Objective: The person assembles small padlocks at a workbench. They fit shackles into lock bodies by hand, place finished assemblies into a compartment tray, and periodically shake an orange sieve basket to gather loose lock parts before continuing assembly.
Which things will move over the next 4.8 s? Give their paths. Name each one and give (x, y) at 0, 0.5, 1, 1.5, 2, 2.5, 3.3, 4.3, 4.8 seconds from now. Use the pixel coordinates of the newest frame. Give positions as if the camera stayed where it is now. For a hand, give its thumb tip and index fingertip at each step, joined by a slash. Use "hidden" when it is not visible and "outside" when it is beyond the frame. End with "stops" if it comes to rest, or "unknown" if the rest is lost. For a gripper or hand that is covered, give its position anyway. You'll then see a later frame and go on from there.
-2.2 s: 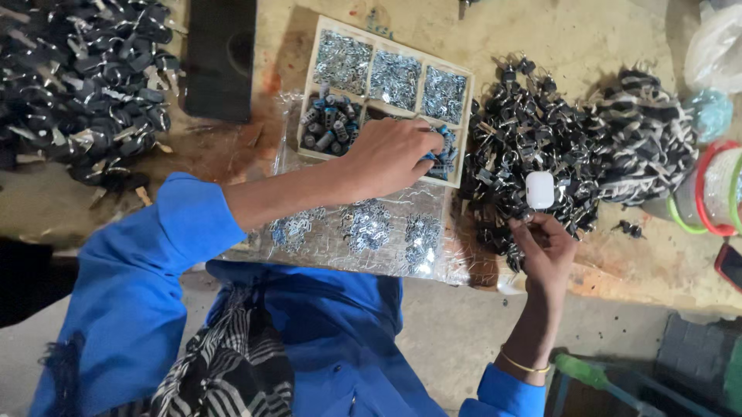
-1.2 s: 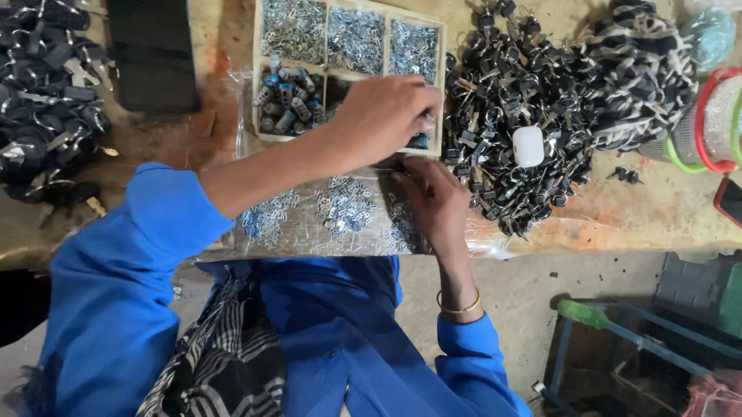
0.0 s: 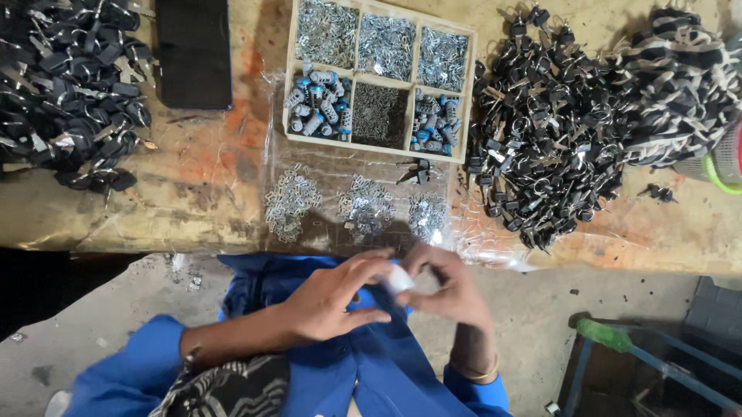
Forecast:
white earbud case: (398, 280) (232, 302) hidden hidden hidden hidden hidden hidden hidden
silver lock cylinder with blue end: hidden hidden hidden (427, 109) (401, 130) (355, 117) (371, 100) (371, 107) (366, 113)
left hand: (388, 318)/(393, 262) (250, 308)/(239, 288) (202, 372)/(200, 355) (200, 377)/(201, 362) (230, 254)/(226, 227) (365, 130)/(367, 105) (366, 114)/(367, 92) (367, 122)/(363, 101) (367, 122)/(362, 104)
right hand: (401, 300)/(412, 279) (421, 208)/(421, 197) (422, 133)/(421, 124) (432, 109)/(441, 105) (410, 131)/(405, 114) (387, 114)/(383, 93) (391, 95)/(400, 92) (389, 107)/(389, 94) (383, 116)/(375, 99)

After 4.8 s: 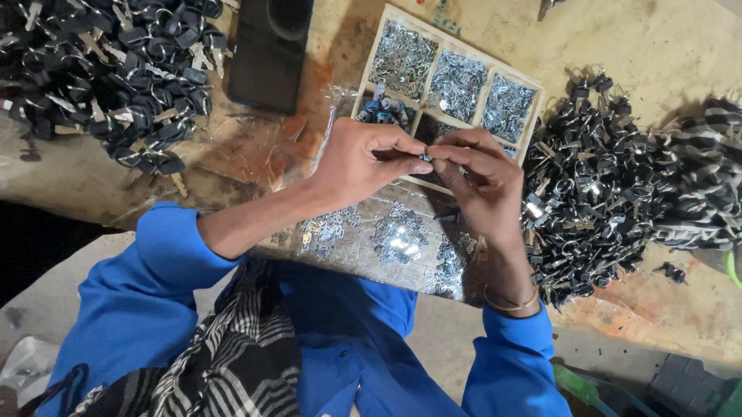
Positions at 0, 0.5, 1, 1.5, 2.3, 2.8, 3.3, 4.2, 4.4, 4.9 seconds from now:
right hand: (441, 164)/(438, 148) (447, 149)/(450, 142) (450, 150)/(457, 143) (435, 154)/(440, 149) (440, 154)/(443, 146) (443, 153)/(442, 144) (454, 138)/(461, 141) (432, 162)/(430, 147) (440, 156)/(440, 145) (442, 152)/(447, 144)

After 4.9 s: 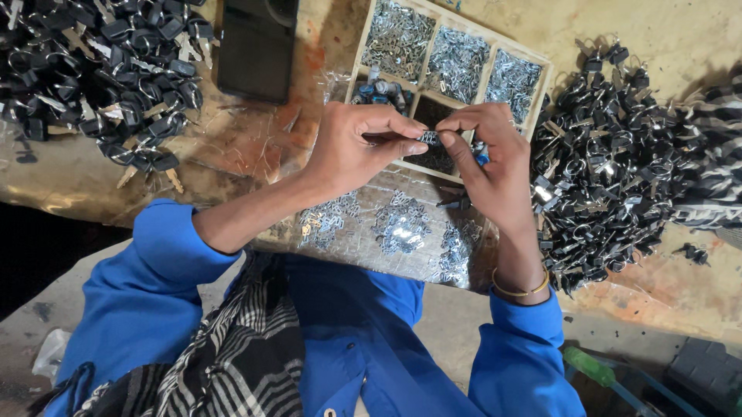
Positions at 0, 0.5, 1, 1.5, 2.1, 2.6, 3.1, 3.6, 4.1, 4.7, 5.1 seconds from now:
silver lock cylinder with blue end: (429, 138) (425, 135) (431, 136) (427, 137) (429, 137) (428, 141) (427, 141) (430, 143) (432, 144) (397, 192) (356, 275)
left hand: (418, 144)/(419, 132) (419, 143)/(420, 131) (421, 146)/(419, 132) (420, 146)/(420, 132) (421, 144)/(421, 133) (422, 149)/(420, 138) (421, 149)/(421, 138) (423, 149)/(421, 138) (421, 151)/(419, 140) (385, 199)/(386, 175) (348, 283)/(349, 268)
right hand: (443, 135)/(448, 126) (445, 140)/(441, 125) (450, 127)/(456, 124) (445, 146)/(443, 129) (441, 142)/(437, 122) (436, 149)/(438, 131) (441, 147)/(436, 130) (446, 149)/(435, 128) (459, 138)/(463, 111) (386, 284)/(400, 267) (390, 287)/(396, 279)

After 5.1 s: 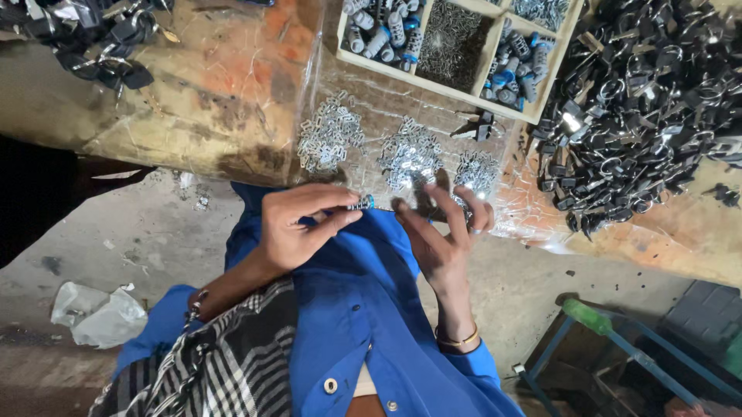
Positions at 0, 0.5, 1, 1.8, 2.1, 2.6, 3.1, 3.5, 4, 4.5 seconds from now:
silver lock cylinder with blue end: (362, 203) (374, 204) (377, 205) (370, 203) (374, 206) (371, 209) (368, 203) (370, 201) (375, 206) (376, 208)
left hand: (352, 213)/(353, 195) (365, 216)/(363, 201) (363, 217)/(367, 204) (363, 217)/(362, 200) (362, 219)/(363, 204) (363, 222)/(359, 205) (358, 216)/(358, 200) (361, 215)/(361, 197) (361, 219)/(364, 204) (362, 219)/(365, 204)
right hand: (398, 220)/(405, 209) (399, 213)/(402, 199) (381, 219)/(393, 205) (383, 214)/(387, 203) (379, 220)/(397, 213) (386, 213)/(393, 197) (397, 213)/(400, 212) (384, 214)/(394, 199) (384, 224)/(405, 212) (383, 221)/(404, 206)

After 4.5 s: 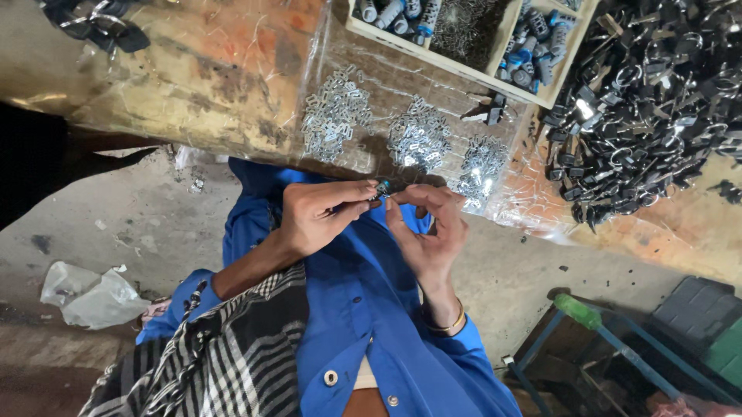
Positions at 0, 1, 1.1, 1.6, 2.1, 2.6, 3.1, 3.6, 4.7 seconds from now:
right hand: (388, 204)/(411, 189) (432, 211)/(445, 196) (434, 207)/(433, 205) (450, 197)/(451, 183) (395, 204)/(404, 194) (395, 208)/(399, 196) (410, 211)/(415, 204) (383, 201)/(399, 187) (376, 200)/(386, 191)

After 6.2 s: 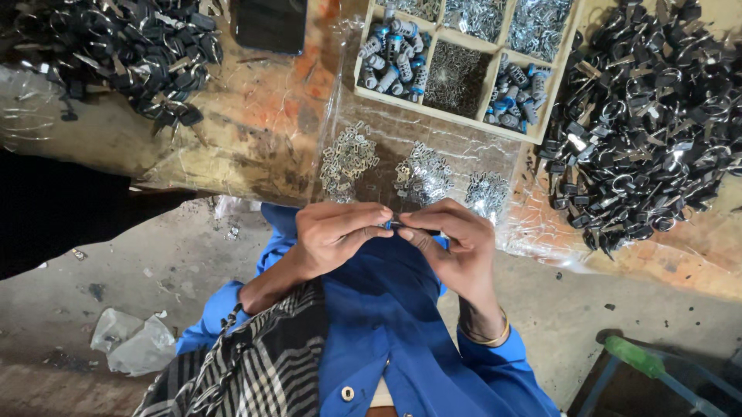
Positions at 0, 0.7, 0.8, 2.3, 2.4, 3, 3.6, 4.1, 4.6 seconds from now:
black-headed keys on a ring: (417, 228) (398, 231) (397, 233) hidden hidden hidden hidden hidden hidden
black-headed keys on a ring: hidden hidden hidden (644, 201) (637, 203) (497, 149) (490, 144) stops
silver lock cylinder with blue end: hidden hidden hidden hidden hidden hidden (500, 48) (451, 57) (456, 63)
left hand: (384, 229)/(383, 211) (372, 228)/(372, 222) (370, 234)/(362, 230) (448, 147)/(438, 138) (462, 134)/(450, 125) (505, 122)/(505, 103) (505, 63)/(511, 58) (444, 72)/(449, 47) (447, 75)/(453, 50)
right hand: (404, 234)/(408, 218) (406, 246)/(399, 235) (411, 250)/(397, 238) (622, 177)/(635, 183) (618, 178)/(629, 185) (497, 160)/(509, 148) (493, 106)/(502, 89) (473, 74)/(477, 65) (474, 62)/(484, 48)

